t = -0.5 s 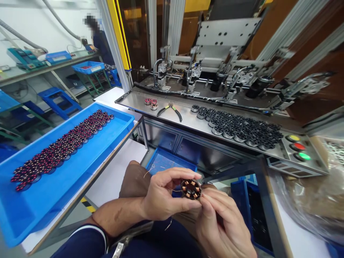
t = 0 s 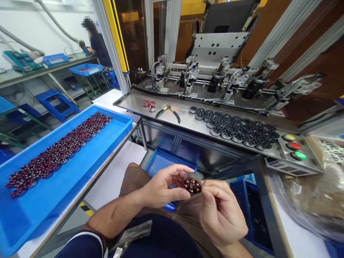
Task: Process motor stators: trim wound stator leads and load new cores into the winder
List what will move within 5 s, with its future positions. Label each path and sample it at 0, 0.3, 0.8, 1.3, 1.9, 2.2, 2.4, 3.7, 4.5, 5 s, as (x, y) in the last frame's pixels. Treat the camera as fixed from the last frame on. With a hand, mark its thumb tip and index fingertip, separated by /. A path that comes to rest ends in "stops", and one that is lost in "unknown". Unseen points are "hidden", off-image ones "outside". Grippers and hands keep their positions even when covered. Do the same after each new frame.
copper-wound stator: (192, 186) (193, 181) (193, 184) (194, 189) (194, 194) (192, 192) (191, 192) (194, 195) (191, 201) (187, 201)
left hand: (193, 199)/(193, 173) (189, 186)/(194, 176) (183, 195)/(187, 174) (193, 199)/(192, 187) (198, 210)/(197, 183) (197, 208)/(195, 181) (197, 208)/(194, 181) (194, 198)/(196, 190) (188, 181)/(196, 201) (175, 173)/(194, 183)
right hand: (204, 186)/(200, 191) (204, 184)/(201, 189) (206, 183)/(202, 193) (209, 192)/(203, 200) (197, 183)/(195, 198) (195, 183)/(193, 196) (195, 183)/(194, 198) (205, 199)/(206, 192) unknown

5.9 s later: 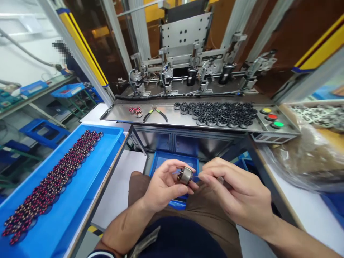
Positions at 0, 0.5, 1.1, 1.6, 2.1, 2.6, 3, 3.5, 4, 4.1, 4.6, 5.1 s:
copper-wound stator: (185, 176) (184, 172) (185, 176) (186, 177) (183, 179) (179, 190) (163, 187) (133, 168) (134, 171) (136, 170) (164, 171) (161, 173)
black and yellow cutting pliers: (155, 113) (155, 113) (155, 113) (155, 113) (155, 113) (155, 113) (155, 113) (160, 112) (167, 112) (168, 115) (187, 195) (185, 196)
left hand: (188, 189)/(187, 166) (190, 185)/(185, 167) (189, 195)/(185, 164) (194, 189)/(190, 165) (190, 186)/(191, 169) (181, 194)/(189, 180) (167, 194)/(171, 179) (133, 170)/(137, 160) (134, 168)/(138, 163) (137, 172)/(140, 162) (169, 179)/(167, 163) (167, 182)/(164, 165)
right hand: (202, 171)/(200, 183) (197, 170)/(198, 185) (194, 177)/(176, 176) (194, 185)/(192, 175) (210, 181)/(206, 175) (196, 175)/(194, 181) (180, 185)/(175, 190) unknown

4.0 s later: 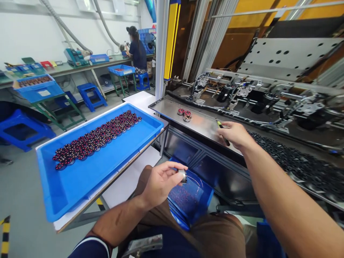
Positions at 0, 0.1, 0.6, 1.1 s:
copper-wound stator: (182, 176) (184, 176) (218, 195) (214, 195)
black and yellow cutting pliers: (222, 130) (227, 134) (229, 235) (226, 234)
left hand: (185, 174)/(185, 169) (189, 180)/(188, 170) (228, 210)/(222, 188) (224, 211)/(218, 189)
right hand: (217, 127)/(217, 124) (223, 141)/(220, 131) (227, 252)/(226, 218) (225, 243)/(223, 215)

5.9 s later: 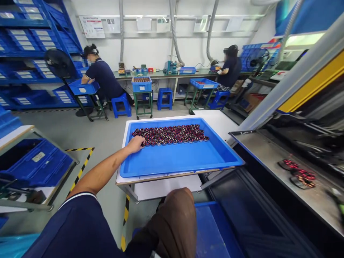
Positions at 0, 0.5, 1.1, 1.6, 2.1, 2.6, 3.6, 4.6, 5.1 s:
red-wound stator: (288, 165) (288, 165) (289, 161) (296, 201) outside outside hidden outside outside
left hand: (147, 145)/(146, 141) (210, 139)/(214, 133) (318, 165)/(313, 160) (311, 217)/(310, 174) unknown

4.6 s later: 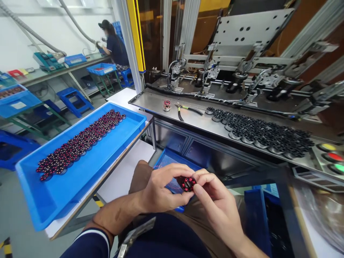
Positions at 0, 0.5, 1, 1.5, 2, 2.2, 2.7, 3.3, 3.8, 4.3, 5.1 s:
red-wound stator: (188, 184) (187, 180) (187, 181) (185, 175) (187, 180) (188, 182) (188, 181) (194, 184) (181, 174) (167, 179) (194, 202)
left hand: (194, 190)/(194, 174) (191, 187)/(195, 171) (195, 193)/(194, 172) (193, 187)/(191, 166) (191, 189)/(194, 171) (193, 195)/(195, 174) (191, 189)/(197, 171) (202, 201)/(203, 183) (190, 192)/(184, 163) (171, 207)/(169, 166) (182, 225)/(179, 181)
right hand: (196, 183)/(196, 189) (192, 183)/(197, 178) (199, 177)/(200, 187) (197, 179)/(196, 189) (200, 186)/(198, 188) (200, 187)/(199, 184) (198, 192)/(197, 198) (200, 195)/(194, 192) (193, 181)/(186, 179) (180, 178)/(173, 185) (212, 198)/(207, 210)

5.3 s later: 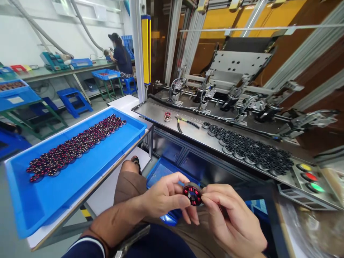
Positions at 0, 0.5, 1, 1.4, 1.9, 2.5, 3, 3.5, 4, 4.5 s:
red-wound stator: (192, 194) (189, 183) (189, 185) (189, 187) (189, 187) (187, 180) (188, 174) (187, 173) (189, 173) (192, 177)
left hand: (187, 200)/(190, 188) (196, 199)/(191, 171) (193, 196)/(191, 174) (185, 192)/(194, 185) (188, 188)/(192, 188) (187, 195)/(183, 172) (186, 185)/(187, 168) (185, 182)/(185, 167) (191, 184)/(190, 169) (193, 186)/(190, 173)
right hand: (206, 193)/(201, 199) (192, 174)/(190, 186) (193, 176)/(189, 187) (195, 177)/(192, 188) (200, 192)/(202, 185) (199, 183)/(195, 185) (202, 176)/(200, 182) (204, 171)/(201, 179) (204, 169)/(203, 180) (208, 171)/(205, 179)

